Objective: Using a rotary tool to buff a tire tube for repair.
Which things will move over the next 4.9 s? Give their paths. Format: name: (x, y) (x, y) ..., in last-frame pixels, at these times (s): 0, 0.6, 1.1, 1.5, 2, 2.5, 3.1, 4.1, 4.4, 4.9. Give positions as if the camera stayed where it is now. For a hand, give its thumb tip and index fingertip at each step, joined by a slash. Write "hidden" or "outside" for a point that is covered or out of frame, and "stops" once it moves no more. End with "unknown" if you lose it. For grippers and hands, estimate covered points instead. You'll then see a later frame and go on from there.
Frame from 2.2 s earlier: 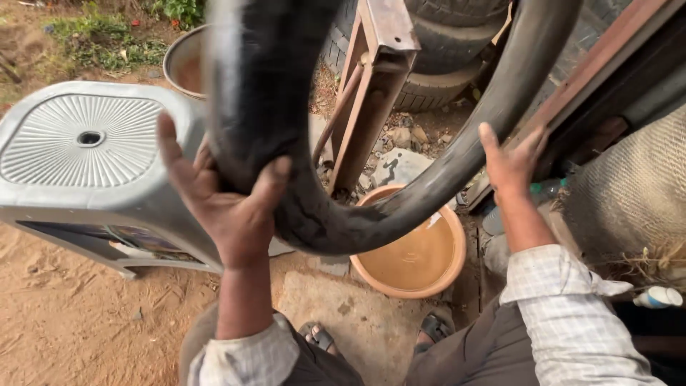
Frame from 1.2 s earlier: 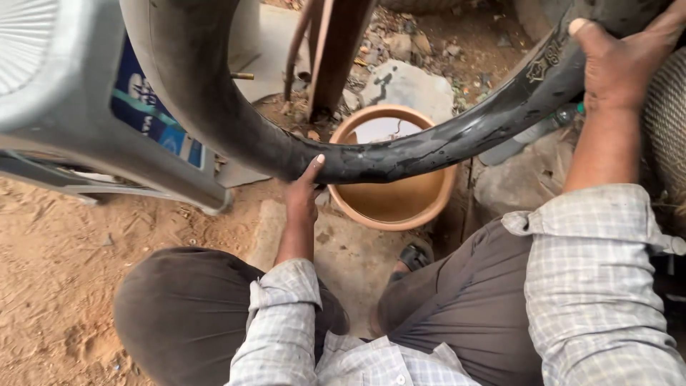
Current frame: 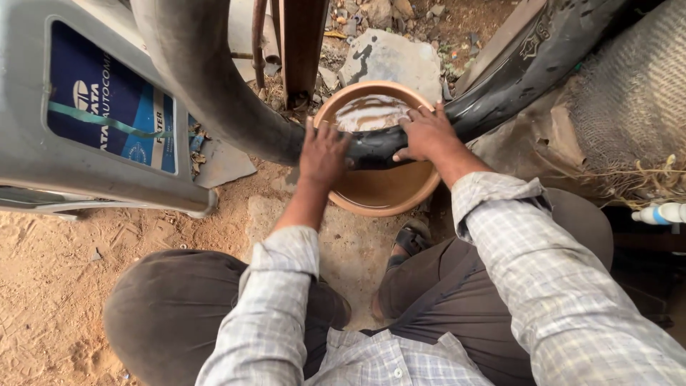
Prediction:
black rubber inner tube: (373, 148) (366, 147) (365, 147) (368, 146) (367, 145) (368, 149) (370, 144) (338, 167) (150, 49) (149, 4)
left hand: (349, 155)/(347, 129) (348, 154)/(334, 135) (345, 149)/(340, 143) (350, 148)/(344, 143) (350, 149)/(344, 144) (350, 147)/(343, 143) (347, 144)/(341, 137) (222, 34)/outside (87, 52)/(68, 37) (139, 65)/(137, 58)
right hand: (396, 159)/(401, 117) (385, 157)/(396, 124) (381, 158)/(390, 128) (386, 153)/(389, 128) (385, 157)/(390, 130) (388, 155)/(392, 133) (392, 151)/(394, 123) (261, 171)/(259, 124) (204, 130)/(211, 78) (236, 122)/(248, 64)

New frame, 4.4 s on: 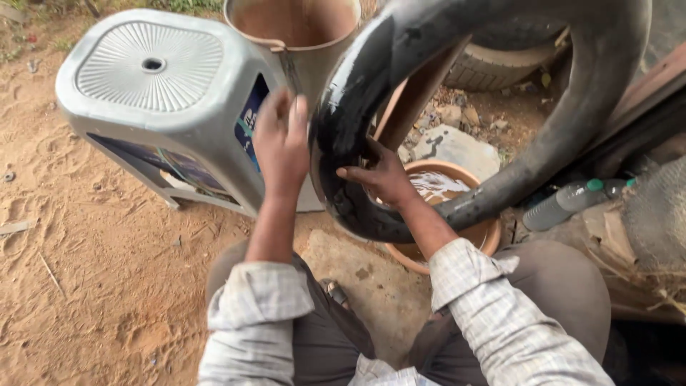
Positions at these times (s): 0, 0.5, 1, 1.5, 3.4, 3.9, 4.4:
black rubber inner tube: (348, 113) (358, 87) (359, 79) (359, 79) hidden outside (404, 10)
left hand: (302, 104)/(288, 92) (319, 118)/(308, 112) (264, 106)/(267, 109) (240, 115)/(219, 102) unknown
right hand: (341, 171)/(348, 137) (358, 172)/(372, 134) (419, 143)/(427, 120) (472, 126)/(478, 128) unknown

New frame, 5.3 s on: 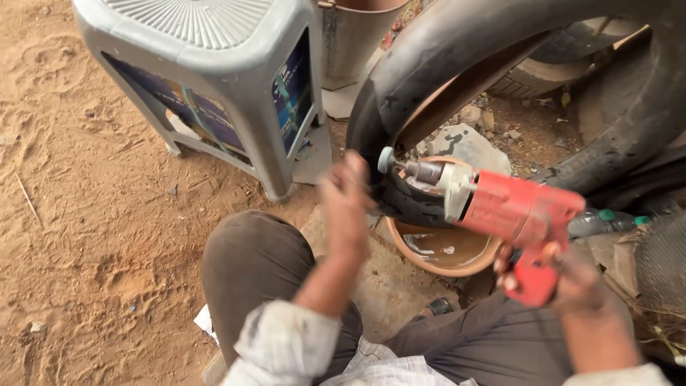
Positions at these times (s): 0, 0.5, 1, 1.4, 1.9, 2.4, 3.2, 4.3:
red electric drill with buffing wheel: (504, 211) (456, 203) (455, 195) (457, 198) (459, 199) (451, 194) (447, 194) (477, 202)
left hand: (359, 157)/(354, 165) (429, 184)/(441, 185) (438, 181)/(435, 175) (439, 184)/(434, 180) (442, 183)/(439, 181) (434, 177)/(433, 177) (428, 178)/(425, 178) (461, 192)/(456, 185)
right hand: (556, 250)/(510, 223) (489, 225)/(469, 230) (488, 228)/(461, 239) (490, 229)/(461, 240) (494, 229)/(464, 241) (486, 221)/(458, 233) (480, 220)/(453, 235) (516, 232)/(489, 245)

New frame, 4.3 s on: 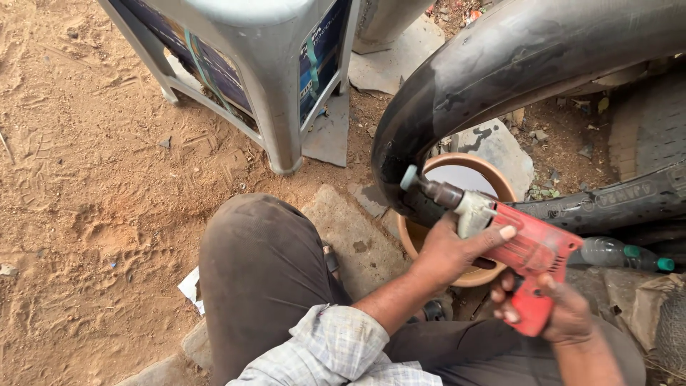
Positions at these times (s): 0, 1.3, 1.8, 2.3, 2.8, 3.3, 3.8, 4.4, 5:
red electric drill with buffing wheel: (514, 238) (503, 189) (505, 184) (502, 183) (500, 182) (510, 184) (516, 185) (514, 186) (509, 193)
left hand: (506, 230)/(494, 215) (508, 192)/(490, 186) (506, 184)/(484, 174) (503, 180)/(484, 173) (502, 179)/(485, 174) (508, 182)/(489, 177) (518, 182)/(494, 177) (513, 187)/(494, 182) (505, 189)/(488, 181)
right hand: (551, 279)/(512, 283) (512, 226)/(538, 201) (507, 218)/(537, 201) (504, 215)/(529, 195) (505, 215)/(531, 197) (510, 217)/(535, 199) (517, 217)/(541, 203) (514, 220)/(537, 202) (508, 226)/(539, 205)

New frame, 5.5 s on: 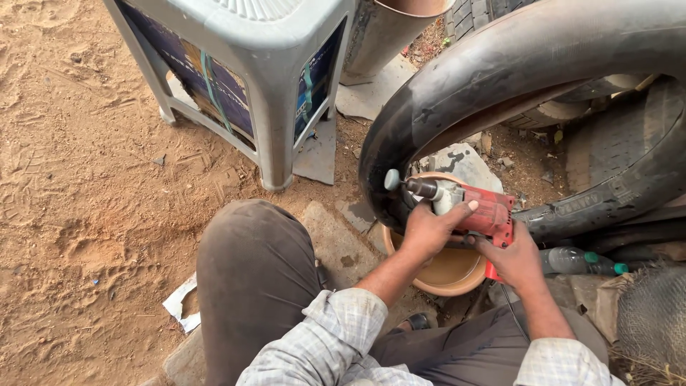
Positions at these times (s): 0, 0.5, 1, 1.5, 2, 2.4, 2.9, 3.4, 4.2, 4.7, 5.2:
red electric drill with buffing wheel: (474, 208) (474, 206) (479, 210) (478, 214) (458, 213) (471, 221) (451, 225) (441, 239) (454, 228) (455, 233) (449, 236)
left hand: (471, 204)/(462, 200) (469, 202)/(457, 197) (474, 204)/(460, 198) (472, 207)/(460, 203) (450, 201)/(442, 199) (463, 211)/(452, 205) (439, 211)/(426, 208) (428, 218)/(429, 220) (444, 208)/(440, 211) (442, 210)/(440, 211) (436, 213)/(438, 220)
right hand: (473, 241)/(498, 226) (471, 238)/(497, 225) (477, 241)/(503, 228) (473, 245)/(504, 240) (453, 244)/(484, 240) (463, 250)/(491, 248) (465, 254)/(465, 244) (465, 266)/(440, 262) (476, 263)/(448, 252) (474, 264)/(449, 256) (468, 266)/(447, 257)

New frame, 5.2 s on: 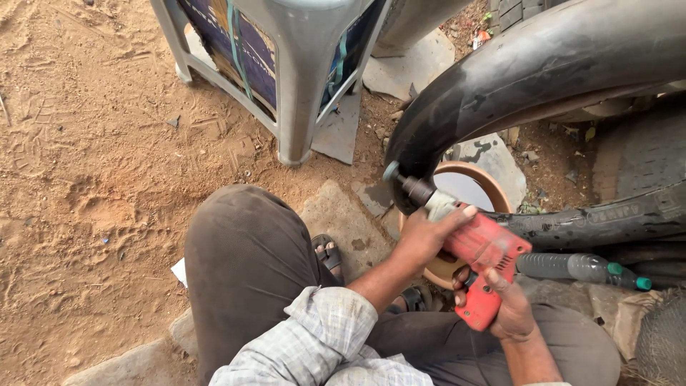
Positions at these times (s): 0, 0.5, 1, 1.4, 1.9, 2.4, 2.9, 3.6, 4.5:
red electric drill with buffing wheel: (477, 237) (472, 239) (485, 236) (473, 237) (472, 230) (461, 227) (450, 229) (432, 237) (447, 250)
left hand: (468, 212)/(467, 218) (467, 214)/(466, 218) (475, 214)/(472, 218) (461, 212)/(461, 218) (463, 205)/(459, 206) (448, 195)/(450, 199) (433, 189)/(440, 196) (416, 194)/(427, 208) (431, 208)/(437, 221)
right hand: (493, 271)/(469, 258) (492, 273)/(468, 263) (500, 273)/(473, 262) (489, 270)/(465, 259) (483, 268)/(459, 253) (466, 270)/(449, 258) (442, 276)/(438, 264) (427, 280)/(423, 272) (441, 292)/(434, 283)

